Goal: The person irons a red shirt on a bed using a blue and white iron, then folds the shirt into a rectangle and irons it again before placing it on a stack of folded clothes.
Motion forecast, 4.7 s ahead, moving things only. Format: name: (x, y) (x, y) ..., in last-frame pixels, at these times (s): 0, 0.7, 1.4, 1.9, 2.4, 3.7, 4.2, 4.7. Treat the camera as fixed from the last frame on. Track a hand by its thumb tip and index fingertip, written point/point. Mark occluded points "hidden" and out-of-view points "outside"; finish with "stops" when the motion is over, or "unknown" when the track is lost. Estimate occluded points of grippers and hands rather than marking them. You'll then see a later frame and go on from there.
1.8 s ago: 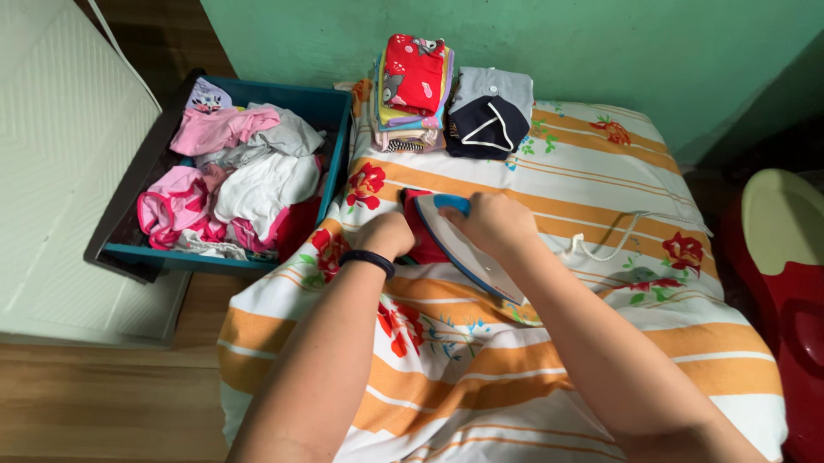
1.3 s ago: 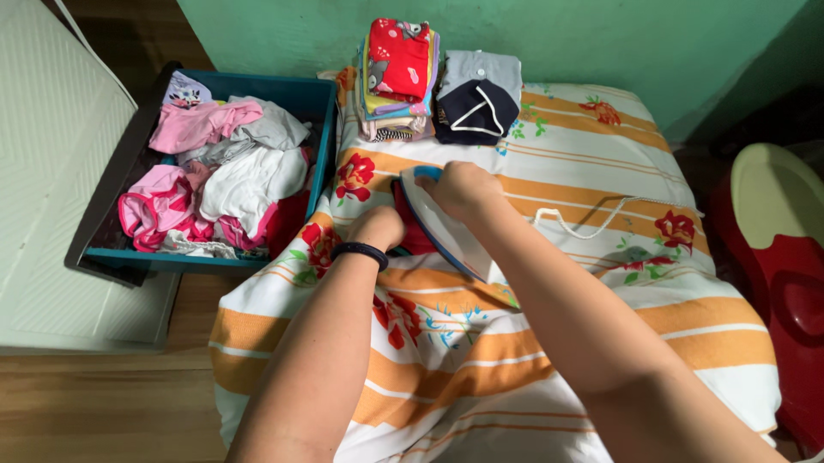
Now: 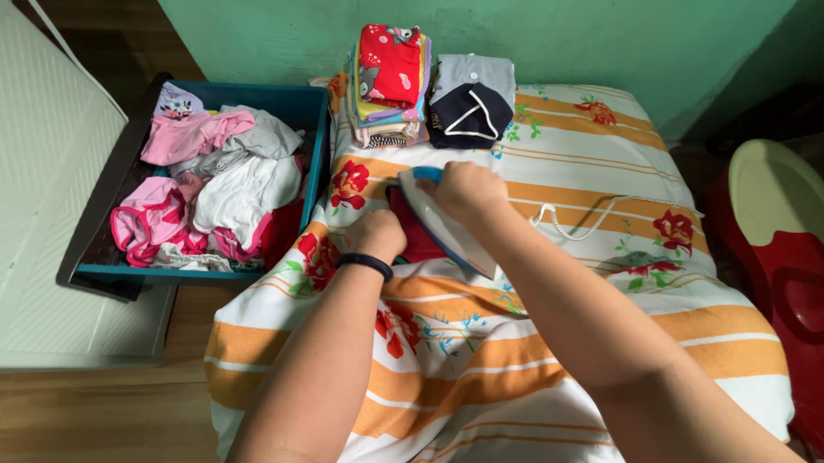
blue and white iron: (449, 219) (499, 252) (555, 262) (599, 237) (551, 243) (517, 234) (506, 241) (505, 233)
red shirt with dark collar: (412, 226) (464, 224) (516, 229) (590, 225) (594, 208) (583, 197) (543, 191) (532, 212)
left hand: (390, 231)/(387, 226) (437, 252)/(425, 205) (427, 220)/(427, 204) (444, 208)/(435, 196) (448, 211)/(442, 205) (455, 230)/(454, 234) (449, 233)/(457, 226) (454, 236)/(455, 217)
right hand: (418, 185)/(453, 186) (474, 218)/(507, 222) (532, 248)/(562, 243) (579, 212)/(613, 219) (527, 234)/(554, 227) (507, 197)/(513, 171) (498, 190)/(512, 175) (501, 187)/(515, 170)

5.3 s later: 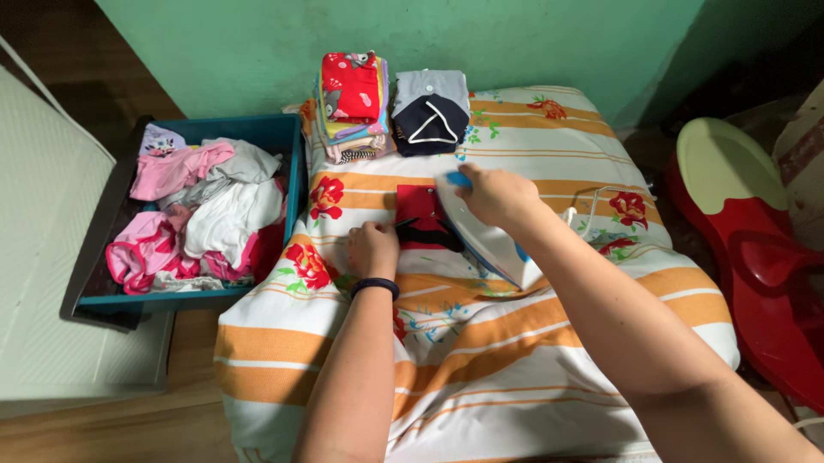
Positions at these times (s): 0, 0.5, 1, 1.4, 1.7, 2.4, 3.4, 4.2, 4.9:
blue and white iron: (487, 229) (433, 212) (435, 228) (433, 232) (459, 231) (483, 234) (463, 212) (544, 195) (572, 173)
red shirt with dark collar: (426, 216) (426, 216) (426, 216) (426, 216) (426, 216) (426, 216) (401, 182) (433, 179) (513, 31)
left hand: (389, 219)/(378, 225) (397, 243)/(386, 245) (379, 221)/(375, 227) (377, 217)/(367, 221) (375, 220)/(363, 220) (374, 212)/(369, 212) (417, 209)/(393, 217) (414, 216)/(396, 215) (430, 153)/(434, 154)
right hand: (459, 193)/(464, 169) (411, 186)/(420, 163) (418, 221)/(429, 200) (414, 232)/(428, 206) (450, 236)/(459, 209) (473, 243)/(485, 216) (448, 180)/(477, 179) (525, 164)/(550, 161) (465, 149)/(469, 139)

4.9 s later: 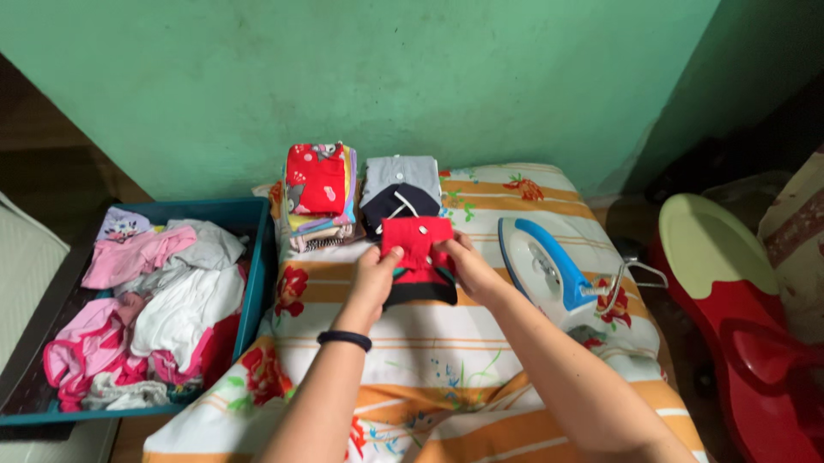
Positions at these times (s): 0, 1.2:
red shirt with dark collar: (418, 258) (406, 147)
left hand: (401, 248)/(406, 247) (409, 208)/(387, 181)
right hand: (437, 242)/(443, 228) (418, 224)/(424, 194)

